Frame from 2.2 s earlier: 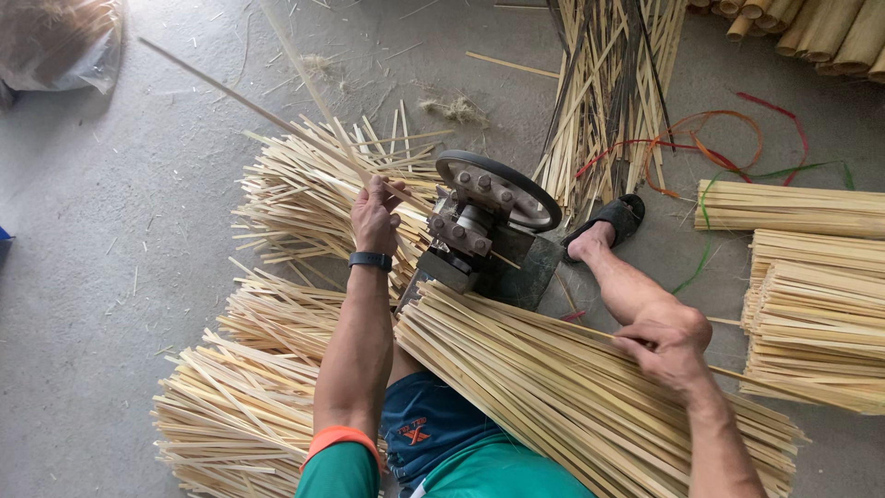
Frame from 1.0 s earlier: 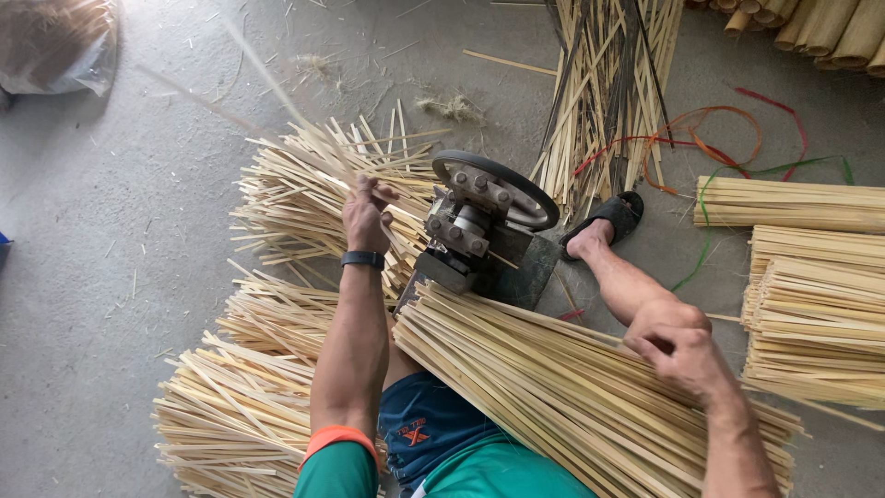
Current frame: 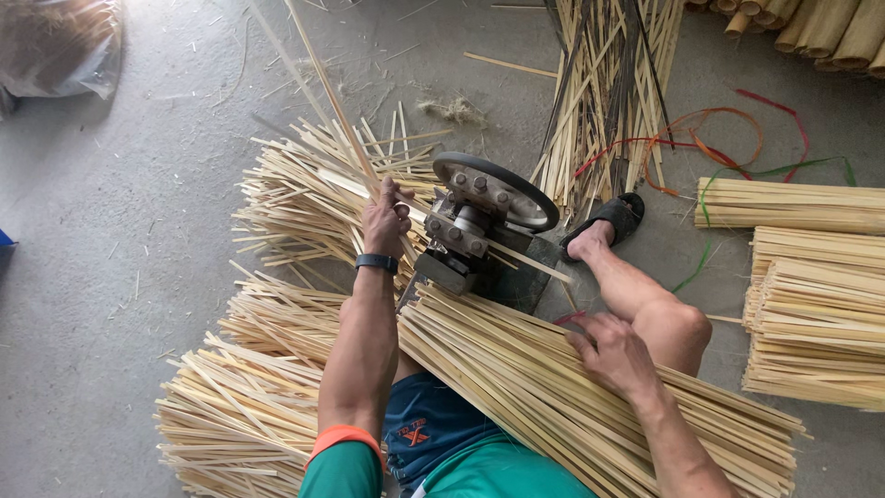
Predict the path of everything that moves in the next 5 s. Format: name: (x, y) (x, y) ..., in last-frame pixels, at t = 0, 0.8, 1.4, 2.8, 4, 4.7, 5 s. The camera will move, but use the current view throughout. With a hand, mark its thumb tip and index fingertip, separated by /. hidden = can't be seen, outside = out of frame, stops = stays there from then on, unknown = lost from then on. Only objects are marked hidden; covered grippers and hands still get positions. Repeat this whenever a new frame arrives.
bunch of thin split bamboo strips: (346, 130) (331, 140) (334, 128) (342, 128) (357, 130) (320, 143) (325, 133)
flat bamboo strip: hidden (632, 321) (344, 169) hidden hidden hidden hidden
flat bamboo strip: hidden hidden hidden hidden hidden (680, 352) (668, 336)
left hand: (384, 178)/(399, 188) (376, 182)/(383, 192) (378, 180)/(391, 191) (383, 179)/(396, 190) (393, 184)/(403, 196) (357, 181)/(370, 185) (365, 184)/(377, 192)
right hand: (572, 330)/(574, 326) (602, 310)/(604, 304) (586, 338)/(586, 334) (598, 341)/(598, 340) (591, 325)/(602, 314) (654, 350)/(659, 340) (632, 326)/(639, 315)

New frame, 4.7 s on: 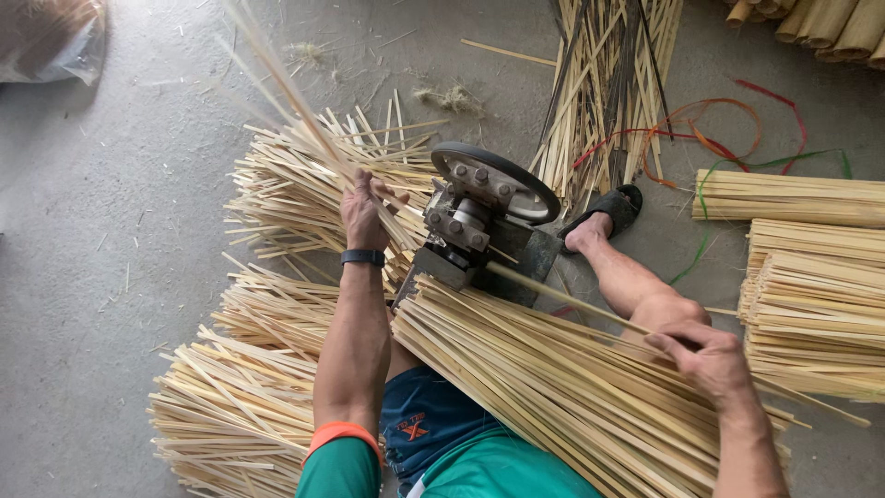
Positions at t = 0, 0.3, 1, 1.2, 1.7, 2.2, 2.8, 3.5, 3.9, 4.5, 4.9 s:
bunch of thin split bamboo strips: (318, 131) (323, 122) (336, 120) (319, 126) (333, 117) (329, 117) (317, 137) (308, 134) (339, 124) (316, 123) (318, 138)
flat bamboo strip: (678, 346) (667, 330) (305, 146) (287, 142) hidden hidden hidden hidden hidden hidden hidden
flat bamboo strip: hidden hidden (673, 346) (691, 339) (537, 265) (306, 137) hidden hidden hidden hidden hidden
flat bamboo strip: hidden hidden hidden hidden hidden hidden hidden (668, 333) (550, 272) hidden hidden
flat bamboo strip: hidden hidden hidden hidden hidden hidden hidden hidden hidden (642, 349) (676, 332)
left hand: (356, 171)/(369, 176) (364, 174)/(376, 183) (378, 170)/(390, 183) (358, 167)/(371, 172) (384, 172)/(388, 180) (372, 166)/(383, 176) (360, 170)/(376, 180) (357, 169)/(367, 177) (390, 174)/(392, 182) (362, 167)/(369, 175) (365, 174)/(372, 182)
right hand: (652, 344)/(657, 334) (631, 320)/(639, 309) (642, 334)/(639, 332) (643, 321)/(646, 311) (612, 322)/(624, 308) (599, 353)/(597, 346) (594, 374)/(597, 368) (647, 334)/(655, 321) (605, 325)/(618, 306) (627, 353)/(628, 341) (637, 321)/(645, 314)

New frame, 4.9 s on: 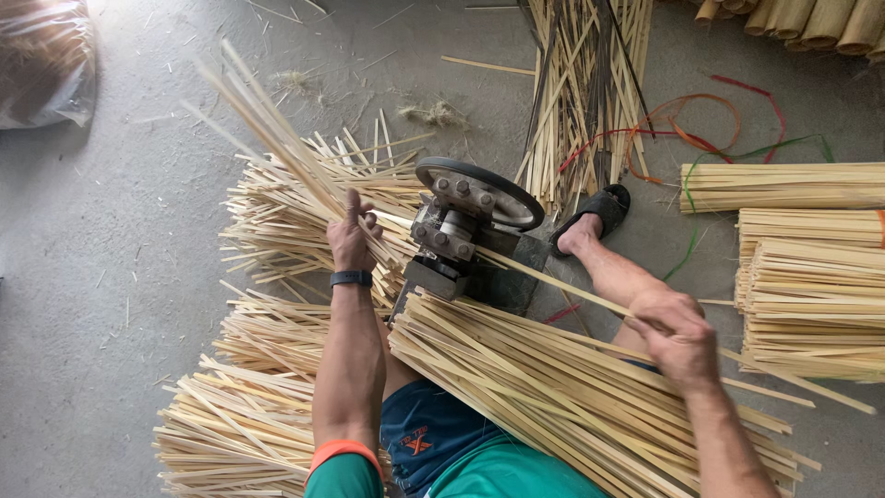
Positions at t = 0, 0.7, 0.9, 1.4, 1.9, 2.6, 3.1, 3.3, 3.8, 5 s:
bunch of thin split bamboo strips: (301, 163) (319, 157) (308, 159) (320, 166) (306, 164) (324, 164) (317, 160) (326, 159) (316, 154) (284, 160)
flat bamboo strip: (664, 328) (320, 177) hidden hidden hidden hidden hidden hidden hidden hidden
flat bamboo strip: hidden (640, 343) (683, 337) (521, 270) hidden hidden hidden hidden hidden hidden
flat bamboo strip: hidden hidden hidden hidden (661, 346) (611, 313) (610, 307) (521, 268) (302, 173) hidden
left hand: (349, 194)/(357, 201) (365, 189)/(370, 193) (347, 186)/(354, 195) (369, 195)/(370, 196) (348, 191)/(352, 197) (375, 193)/(370, 191) (371, 190)/(363, 190) (376, 191)/(372, 192) (355, 188)/(361, 193) (338, 189)/(349, 201)
right hand: (626, 320)/(632, 312) (618, 342)/(616, 334) (632, 322)/(634, 314) (596, 318)/(608, 304) (643, 341)/(641, 337) (607, 312)/(606, 309) (591, 303)/(593, 292) (586, 303)/(590, 291) (625, 327)/(624, 318) (636, 339)/(634, 331)

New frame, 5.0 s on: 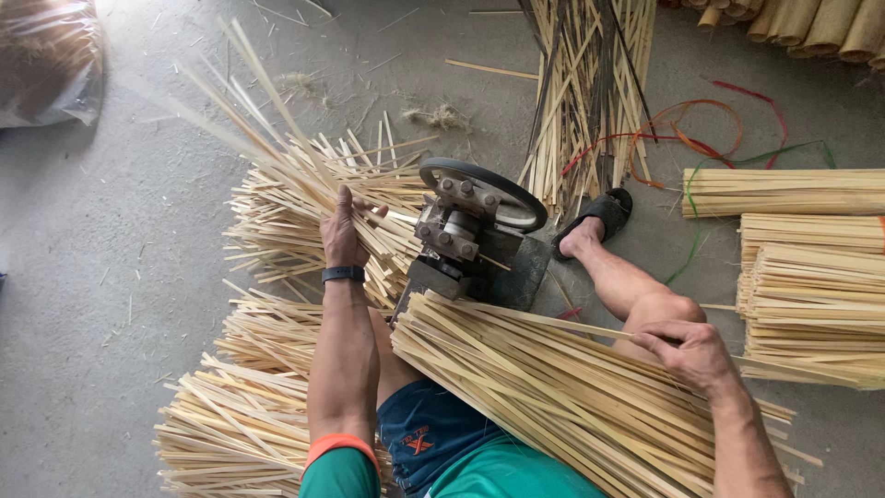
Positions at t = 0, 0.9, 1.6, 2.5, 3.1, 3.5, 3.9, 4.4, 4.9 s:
bunch of thin split bamboo strips: (290, 160) (324, 153) (288, 173) (283, 170) (320, 152) (287, 161) (319, 160) (309, 160) (300, 161)
flat bamboo strip: (664, 343) (351, 187) hidden hidden hidden hidden hidden hidden hidden
flat bamboo strip: hidden hidden hidden (685, 336) (384, 208) hidden hidden hidden hidden
flat bamboo strip: hidden hidden hidden hidden hidden (671, 347) (560, 286) (285, 171) hidden
flat bamboo strip: hidden hidden hidden hidden hidden hidden hidden (646, 348) (583, 294)
left hand: (343, 189)/(353, 201) (377, 195)/(379, 196) (340, 191)/(351, 201) (336, 191)/(344, 199) (375, 193)/(380, 196) (332, 189)/(343, 197) (376, 199)/(372, 197) (352, 191)/(359, 191) (357, 199)/(354, 196)
right hand: (639, 341)/(638, 333) (587, 347)/(588, 340) (599, 313)/(598, 302) (644, 329)/(653, 317) (589, 344)/(589, 338) (651, 340)/(649, 336) (596, 307)/(598, 297) (620, 348)/(619, 342) (602, 308)/(604, 296)

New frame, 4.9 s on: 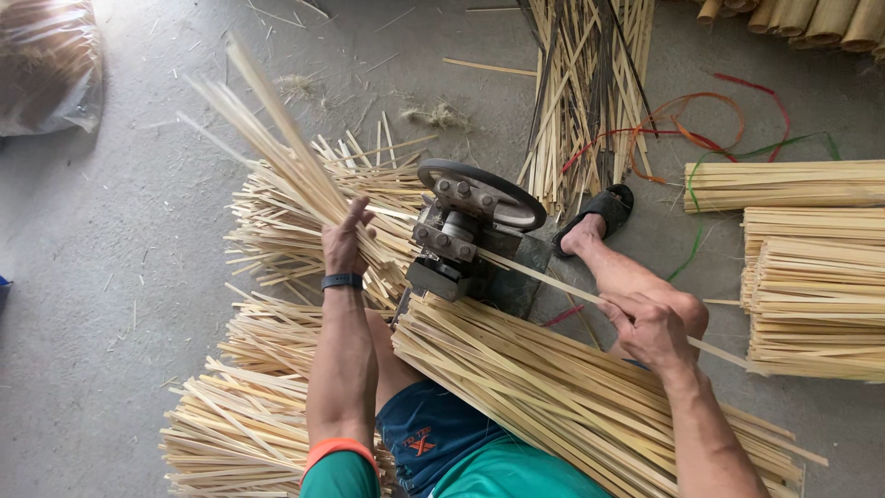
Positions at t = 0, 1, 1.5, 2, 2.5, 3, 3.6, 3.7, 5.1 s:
bunch of thin split bamboo strips: (297, 166) (289, 169) (313, 167) (322, 162) (310, 159) (294, 170) (318, 155) stops
flat bamboo strip: hidden (636, 359) (660, 338) (554, 284) (287, 172) hidden hidden hidden hidden
flat bamboo strip: hidden hidden hidden (665, 358) (653, 357) (687, 340) (383, 214) (347, 201) hidden
left hand: (354, 202)/(352, 200) (335, 195)/(341, 196) (366, 203)/(366, 201) (377, 206)/(379, 202) (362, 199)/(367, 200) (348, 200)/(347, 201) (373, 203)/(375, 201) stops
right hand: (600, 308)/(602, 296) (597, 357)/(596, 346) (644, 344)/(644, 330) (612, 315)/(622, 301) (617, 344)/(614, 331) (647, 324)/(647, 316) (589, 359)/(589, 350) (592, 359)/(593, 348) (616, 349)/(612, 342)

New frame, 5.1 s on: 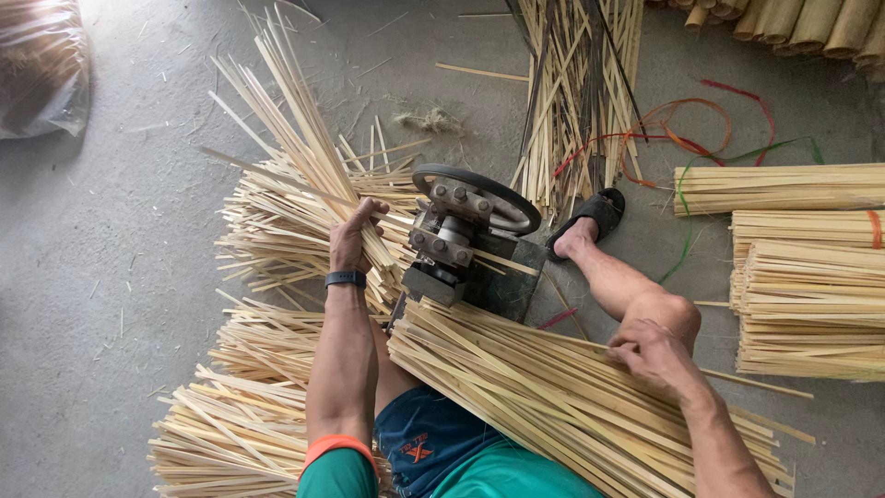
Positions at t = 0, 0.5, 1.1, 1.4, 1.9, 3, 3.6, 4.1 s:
bunch of thin split bamboo strips: (315, 152) (285, 168) (306, 154) (275, 164) (312, 151) (295, 160) (317, 151) (310, 148)
flat bamboo strip: (629, 351) (637, 321) (327, 190) hidden hidden hidden hidden hidden
flat bamboo strip: hidden hidden (644, 366) (692, 342) (519, 273) hidden hidden hidden
flat bamboo strip: hidden hidden hidden hidden hidden (660, 360) (553, 287) (293, 180)
left hand: (369, 201)/(373, 202) (335, 193)/(342, 200) (359, 198)/(366, 200) (324, 195)/(336, 204) (370, 204)/(372, 202) (343, 201)/(346, 204) (373, 205)/(374, 199) (362, 200)/(367, 201)
right hand: (611, 349)/(608, 342) (612, 318)/(615, 307) (598, 357)/(595, 353) (656, 338)/(656, 324) (606, 329)/(612, 310) (634, 362)/(631, 357) (616, 320)/(617, 311) (605, 360)/(603, 353)

